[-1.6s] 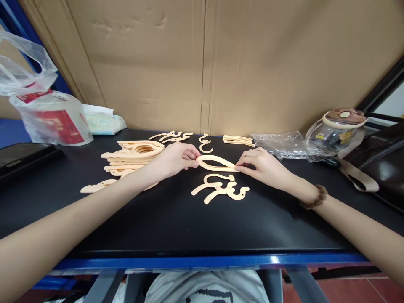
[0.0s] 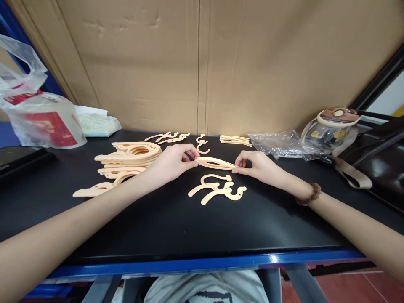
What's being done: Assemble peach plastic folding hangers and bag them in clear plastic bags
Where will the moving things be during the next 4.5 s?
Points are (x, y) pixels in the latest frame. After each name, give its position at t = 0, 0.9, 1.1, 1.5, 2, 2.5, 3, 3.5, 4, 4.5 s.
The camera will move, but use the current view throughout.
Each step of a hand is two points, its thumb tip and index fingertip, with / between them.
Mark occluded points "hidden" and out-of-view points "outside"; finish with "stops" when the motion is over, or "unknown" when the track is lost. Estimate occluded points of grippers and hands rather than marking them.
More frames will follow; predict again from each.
peach curved hanger arm: (213, 167) (213, 168) (213, 168) (213, 167) (213, 168) (213, 168) (218, 171) (221, 171) stops
peach curved hanger arm: (217, 161) (217, 160) (217, 160) (216, 159) (217, 160) (217, 159) (220, 161) (248, 149) (228, 156) (224, 161)
left hand: (199, 163)/(198, 161) (203, 164)/(198, 161) (203, 163)/(198, 162) (203, 163)/(197, 164) (204, 163)/(199, 162) (203, 164)/(196, 163) (211, 167)/(204, 165) (207, 161)/(204, 161) (211, 164)/(209, 158) (211, 165)/(207, 163)
right hand: (232, 171)/(237, 169) (232, 169)/(235, 168) (232, 170)/(234, 169) (232, 170)/(235, 169) (233, 170)/(236, 169) (232, 171)/(235, 170) (231, 165)/(230, 165) (248, 144)/(250, 134) (233, 157)/(224, 152) (227, 162)/(219, 160)

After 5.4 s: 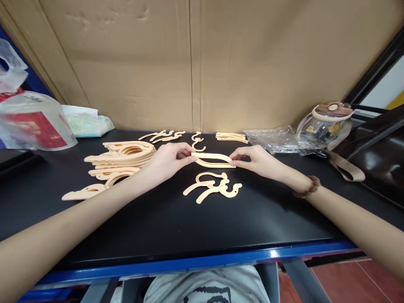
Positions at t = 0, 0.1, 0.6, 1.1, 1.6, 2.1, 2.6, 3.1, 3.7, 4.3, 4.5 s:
left hand: (201, 158)/(196, 159) (200, 158)/(196, 158) (201, 158)/(196, 158) (198, 158)/(196, 159) (197, 161)/(195, 160) (195, 161)/(194, 160) (195, 163)/(195, 156) (197, 159)/(195, 159) stops

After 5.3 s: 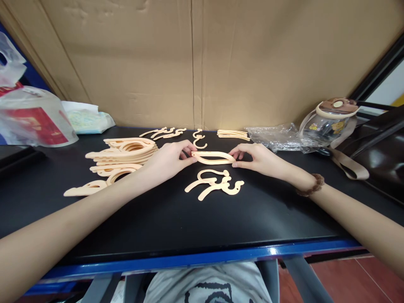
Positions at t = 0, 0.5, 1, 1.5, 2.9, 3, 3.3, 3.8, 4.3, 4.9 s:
peach curved hanger arm: (215, 154) (214, 155) (214, 157) (214, 155) (215, 153) (215, 153) (215, 154) (215, 153) (215, 155) (226, 144)
right hand: (232, 165)/(230, 159) (232, 166)/(230, 161) (232, 167)/(229, 161) (233, 164)/(231, 164) (233, 158)/(231, 159) (233, 157)/(231, 159) (231, 161)/(231, 162) (233, 155)/(232, 161) (232, 164)/(232, 162) (242, 147)/(240, 150)

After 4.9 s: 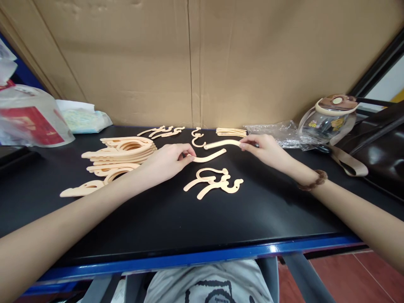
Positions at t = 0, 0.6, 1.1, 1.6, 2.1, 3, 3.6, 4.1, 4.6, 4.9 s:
peach curved hanger arm: (208, 158) (208, 169) (206, 140) (200, 138) (202, 157) (185, 168) (189, 171) stops
peach curved hanger arm: (225, 142) (213, 157) (204, 153) stops
peach hanger hook: (208, 171) (205, 174) (210, 172) (212, 165) (228, 137) (224, 147) (222, 155) (221, 157) (218, 163) (220, 160)
left hand: (195, 157)/(194, 160) (202, 167)/(200, 169) (196, 135)/(197, 136) (196, 138)/(200, 135) (213, 160)/(214, 163) (219, 176)/(201, 182) (226, 181)/(201, 186) (227, 183)/(210, 182) (229, 188)/(213, 183) (229, 186)/(218, 177)
right hand: (241, 145)/(239, 148) (224, 182)/(221, 179) (225, 174)/(227, 174) (225, 175)/(227, 171) (235, 147)/(240, 151) (230, 161)/(220, 151) (224, 173)/(214, 155) (223, 174)/(215, 158) (221, 182)/(207, 164) (220, 180)/(209, 162)

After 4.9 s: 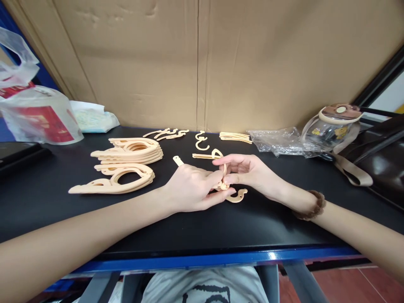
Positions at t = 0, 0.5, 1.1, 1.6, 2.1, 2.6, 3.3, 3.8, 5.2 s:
peach curved hanger arm: (196, 175) (191, 168) (191, 172) (193, 175) (180, 165) (170, 151) (169, 152) (168, 157) (182, 163)
peach curved hanger arm: (208, 157) (208, 157) (208, 157) (208, 157) (208, 157) (215, 157) (217, 166) (222, 157) (246, 155)
peach hanger hook: (223, 164) (225, 156) (223, 163) (227, 168) (231, 154) (206, 130) (201, 130) (211, 130) (225, 142)
left hand: (232, 190)/(221, 181) (224, 176)/(216, 174) (228, 185)/(206, 187) (226, 189)/(209, 191) (217, 170)/(205, 165) (198, 148)/(191, 145) (194, 148)/(187, 146) (212, 163)/(197, 150) (220, 174)/(206, 169)
right hand: (224, 183)/(213, 165) (222, 172)/(215, 172) (222, 178)/(218, 181) (221, 183)/(224, 191) (226, 169)/(222, 162) (231, 166)/(230, 163) (232, 158)/(232, 161) (242, 141)/(242, 159) (252, 133)/(244, 148)

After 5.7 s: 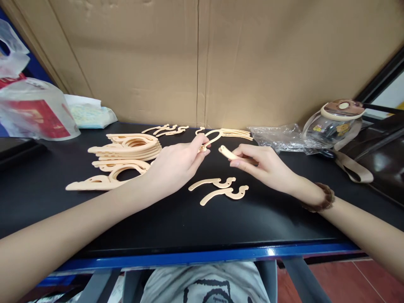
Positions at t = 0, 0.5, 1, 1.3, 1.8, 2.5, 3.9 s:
peach curved hanger arm: (178, 154) (180, 154) (177, 157) (175, 160) (173, 161) (186, 186) (190, 183)
peach curved hanger arm: (234, 157) (233, 166) (235, 160) (235, 162) (233, 167) (231, 170) (232, 172)
peach hanger hook: (217, 136) (229, 134) (230, 131) (228, 131) (225, 133) (223, 158) (217, 146)
folded peach plastic hanger: (108, 179) (101, 188) (97, 187) stops
left hand: (205, 151)/(205, 148) (208, 155)/(212, 157) (209, 154)/(213, 152) (209, 156)/(214, 154) (211, 151)/(205, 166) (221, 171)/(226, 176) (219, 168)/(217, 166)
right hand: (231, 165)/(235, 167) (227, 174)/(229, 170) (229, 167)/(232, 163) (229, 168)/(231, 164) (227, 173)/(225, 169) (227, 176)/(221, 173) (228, 176)/(222, 172)

